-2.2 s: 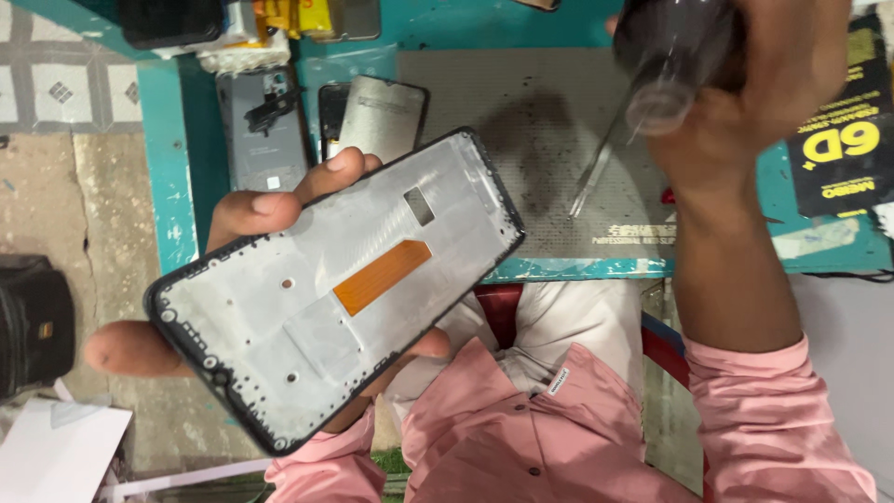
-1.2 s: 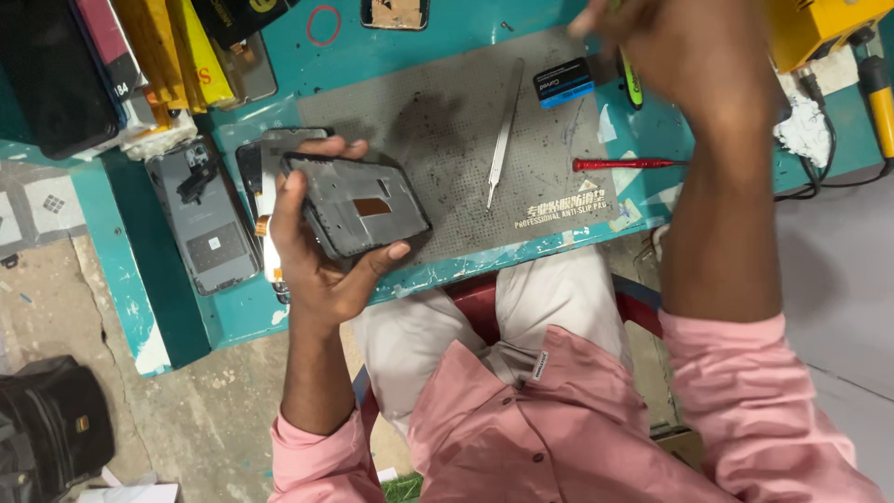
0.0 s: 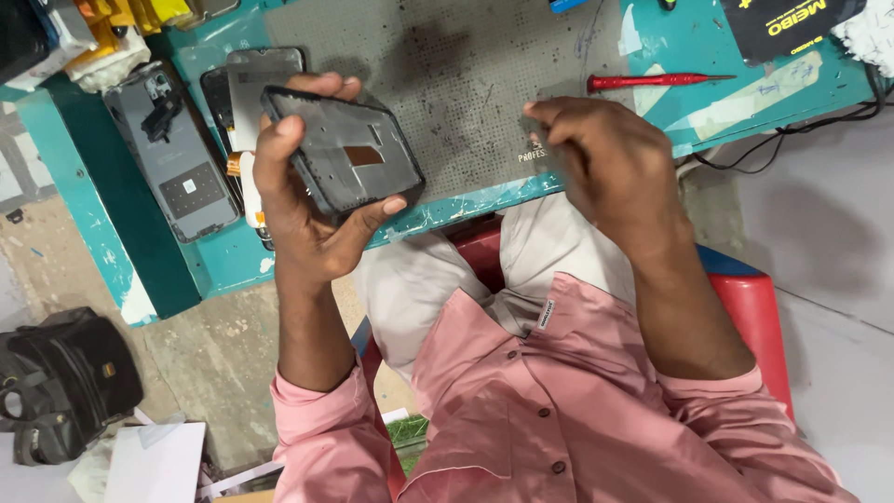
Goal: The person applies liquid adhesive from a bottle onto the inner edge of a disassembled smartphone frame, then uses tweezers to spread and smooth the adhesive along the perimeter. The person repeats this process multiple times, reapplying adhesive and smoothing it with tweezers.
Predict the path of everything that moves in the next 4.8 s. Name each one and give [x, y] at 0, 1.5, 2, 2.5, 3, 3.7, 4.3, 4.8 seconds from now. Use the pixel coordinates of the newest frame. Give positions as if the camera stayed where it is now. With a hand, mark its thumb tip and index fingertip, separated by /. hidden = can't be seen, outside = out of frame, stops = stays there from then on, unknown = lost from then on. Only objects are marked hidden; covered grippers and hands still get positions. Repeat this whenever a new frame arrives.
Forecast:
metal tweezers: [570, 165] [619, 200] [602, 229] [616, 239] [690, 223] [602, 258] [606, 237] [492, 78]
left hand: [413, 205]/[301, 122] [418, 204]/[303, 123] [418, 205]/[298, 126] [418, 208]/[293, 120] [421, 207]/[293, 127] [418, 201]/[288, 123] [416, 206]/[289, 127] [408, 231]/[288, 139]
right hand: [543, 126]/[557, 122] [569, 166]/[576, 134] [583, 187]/[579, 177] [584, 201]/[597, 171] [672, 195]/[656, 160] [588, 207]/[575, 190] [586, 197]/[589, 178] [448, 109]/[478, 64]

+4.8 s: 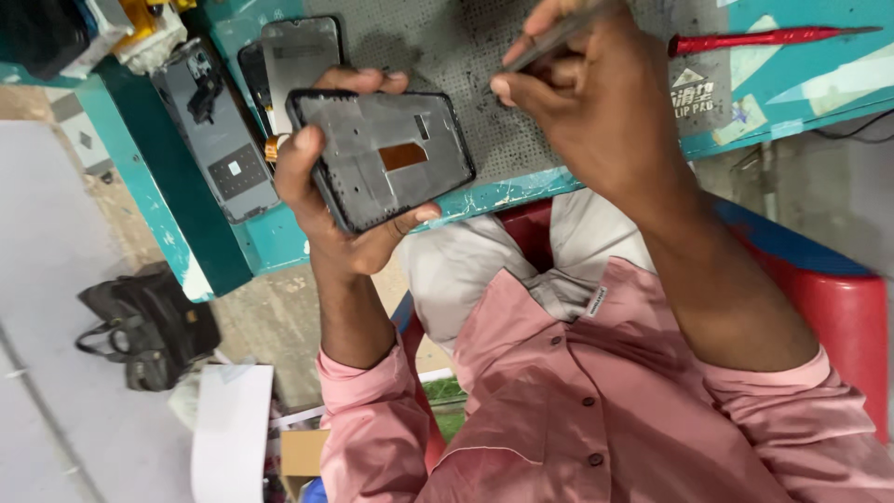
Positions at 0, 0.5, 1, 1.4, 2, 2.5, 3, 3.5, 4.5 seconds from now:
gray smartphone frame with copper strip: [381, 158] [391, 158] [383, 147] [392, 148] stops
metal tweezers: [549, 43] [500, 39] [494, 47] [474, 39] [504, 65] [499, 59] [531, 86] [507, 73] [534, 108]
left hand: [448, 221]/[315, 134] [460, 227]/[320, 146] [455, 220]/[301, 120] [461, 216]/[323, 123] [465, 203]/[347, 124] [465, 207]/[346, 129] [465, 206]/[347, 128] [465, 206]/[345, 134] [465, 209]/[346, 139]
right hand: [496, 80]/[532, 26] [450, 70]/[500, 24] [454, 81]/[497, 41] [445, 79]/[478, 25] [457, 104]/[496, 64] [454, 87]/[492, 51] [474, 130]/[517, 94] [470, 113]/[504, 70] [491, 140]/[524, 95]

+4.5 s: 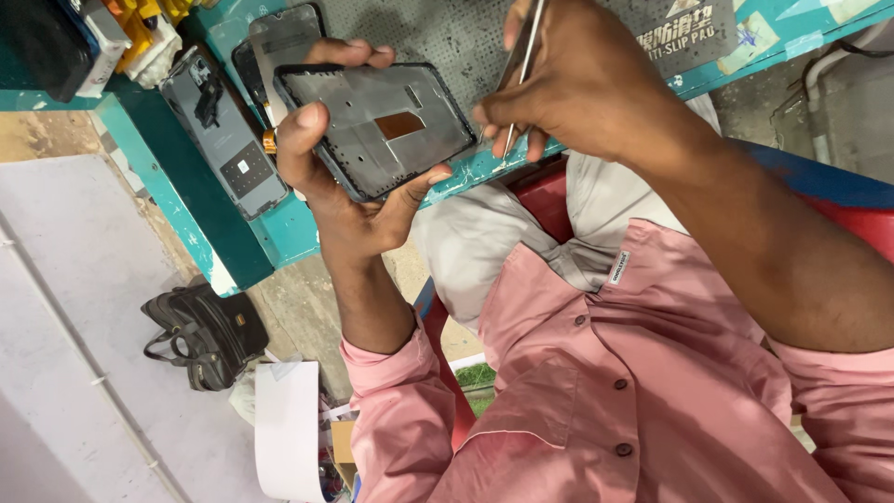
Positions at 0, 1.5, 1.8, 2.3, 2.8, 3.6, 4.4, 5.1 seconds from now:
gray smartphone frame with copper strip: [377, 127] [376, 124] [375, 125] [371, 140] [352, 147] [324, 116] [334, 119] [359, 139]
metal tweezers: [524, 67] [615, 214] [640, 230] outside [504, 32] [473, 22] [444, 18] [449, 21]
left hand: [459, 179]/[320, 115] [475, 168]/[340, 107] [478, 167]/[344, 108] [461, 185]/[328, 126] [431, 202]/[286, 136] [397, 187]/[218, 93] [415, 186]/[244, 95] [441, 195]/[299, 123]
right hand: [483, 106]/[512, 55] [620, 161]/[598, 130] [683, 173]/[686, 156] [555, 68]/[568, 27] [435, 67]/[455, 50] [425, 64]/[440, 49] [426, 58]/[435, 25] [422, 65]/[438, 33]

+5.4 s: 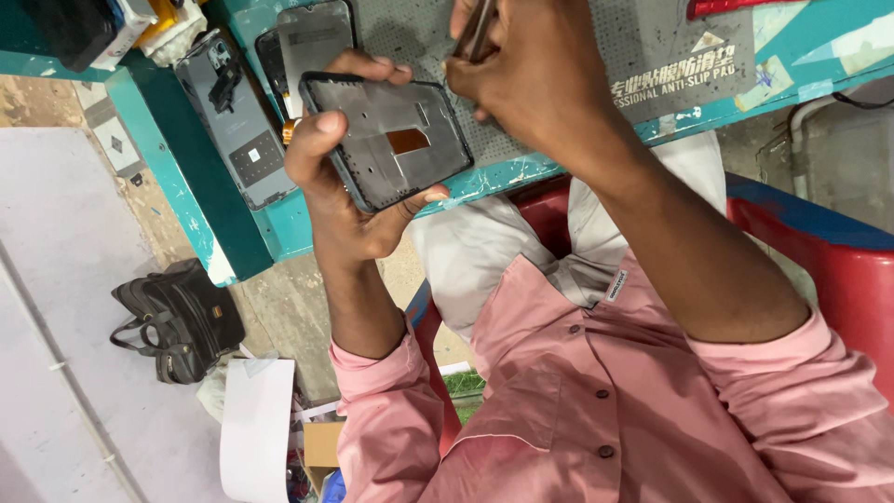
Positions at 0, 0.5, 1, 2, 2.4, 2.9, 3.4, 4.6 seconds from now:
gray smartphone frame with copper strip: [390, 138] [389, 139] [388, 141] [384, 145] [385, 145] [384, 148] [419, 206] [406, 203]
metal tweezers: [476, 28] [500, 46] [533, 71] [528, 84] [513, 83] [511, 85] [524, 93] [509, 99]
left hand: [461, 201]/[339, 119] [464, 200]/[340, 119] [463, 205]/[338, 125] [458, 206]/[333, 129] [455, 207]/[330, 131] [455, 211]/[337, 143] [417, 282]/[408, 175] [395, 268]/[393, 165]
right hand: [451, 69]/[471, 39] [462, 91]/[478, 67] [477, 123]/[493, 104] [489, 143]/[497, 124] [482, 138]/[492, 114] [484, 138]/[492, 115] [483, 150]/[495, 128] [475, 144]/[485, 122]

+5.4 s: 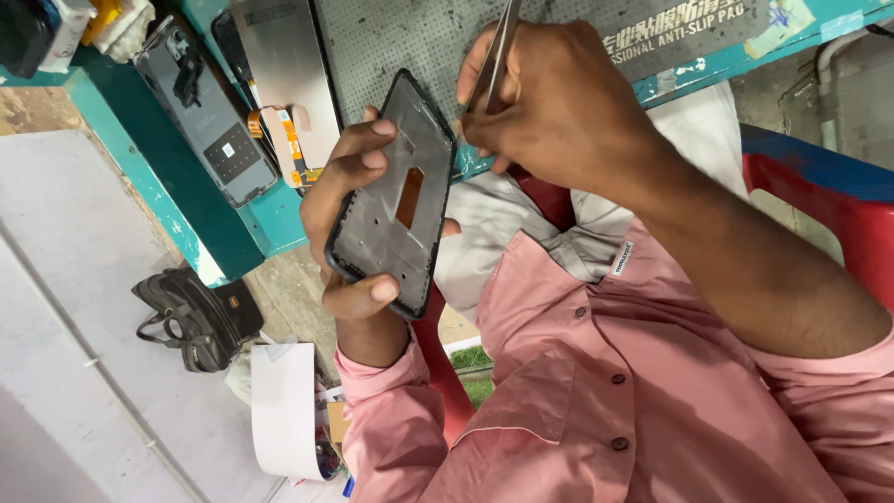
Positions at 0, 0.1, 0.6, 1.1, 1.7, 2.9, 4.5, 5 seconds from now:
gray smartphone frame with copper strip: [395, 196] [396, 196] [392, 194] [395, 196] [340, 152] [334, 125] [343, 133] [222, 159]
metal tweezers: [496, 60] [494, 58] [486, 60] [489, 63] [475, 23] [436, 14] [485, 48] outside
left hand: [396, 277]/[381, 168] [397, 274]/[381, 169] [388, 272]/[375, 164] [394, 279]/[383, 163] [331, 214]/[294, 120] [421, 189]/[240, 110] [422, 188]/[252, 121] [184, 230]/[189, 86]
right hand: [464, 121]/[472, 97] [463, 123]/[470, 98] [468, 121]/[471, 97] [463, 127]/[467, 107] [445, 57]/[462, 27] [422, 40]/[431, 20] [464, 121]/[468, 90] unknown

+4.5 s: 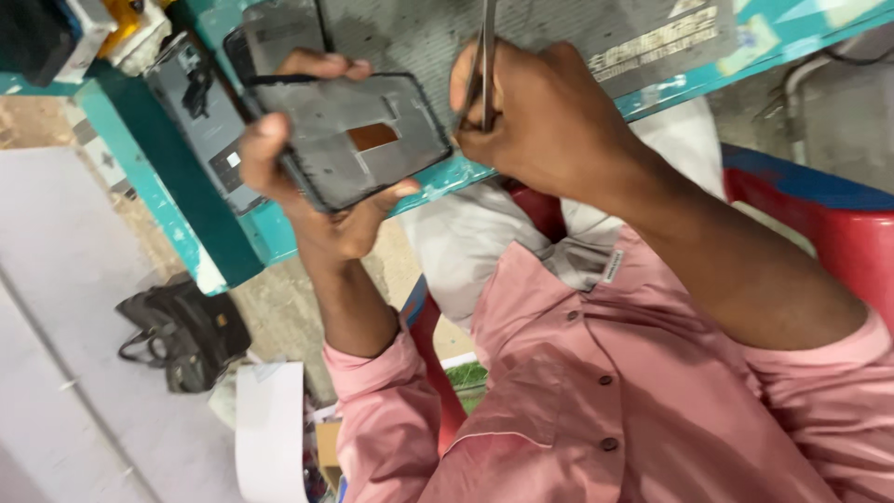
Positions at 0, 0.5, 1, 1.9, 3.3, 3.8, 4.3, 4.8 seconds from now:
gray smartphone frame with copper strip: [352, 138] [232, 164] [265, 169] [259, 198] [282, 225] [317, 221] [384, 201] [372, 192]
metal tweezers: [485, 63] [495, 26] stops
small black brush: hidden hidden hidden [433, 218] [436, 246] [413, 276] [420, 258] [442, 269]
left hand: [424, 193]/[269, 124] [193, 231]/[204, 95] [198, 212]/[244, 93] [198, 239]/[235, 159] [250, 290]/[314, 157] [276, 265]/[320, 179] [304, 218]/[342, 176] [305, 226]/[329, 176]

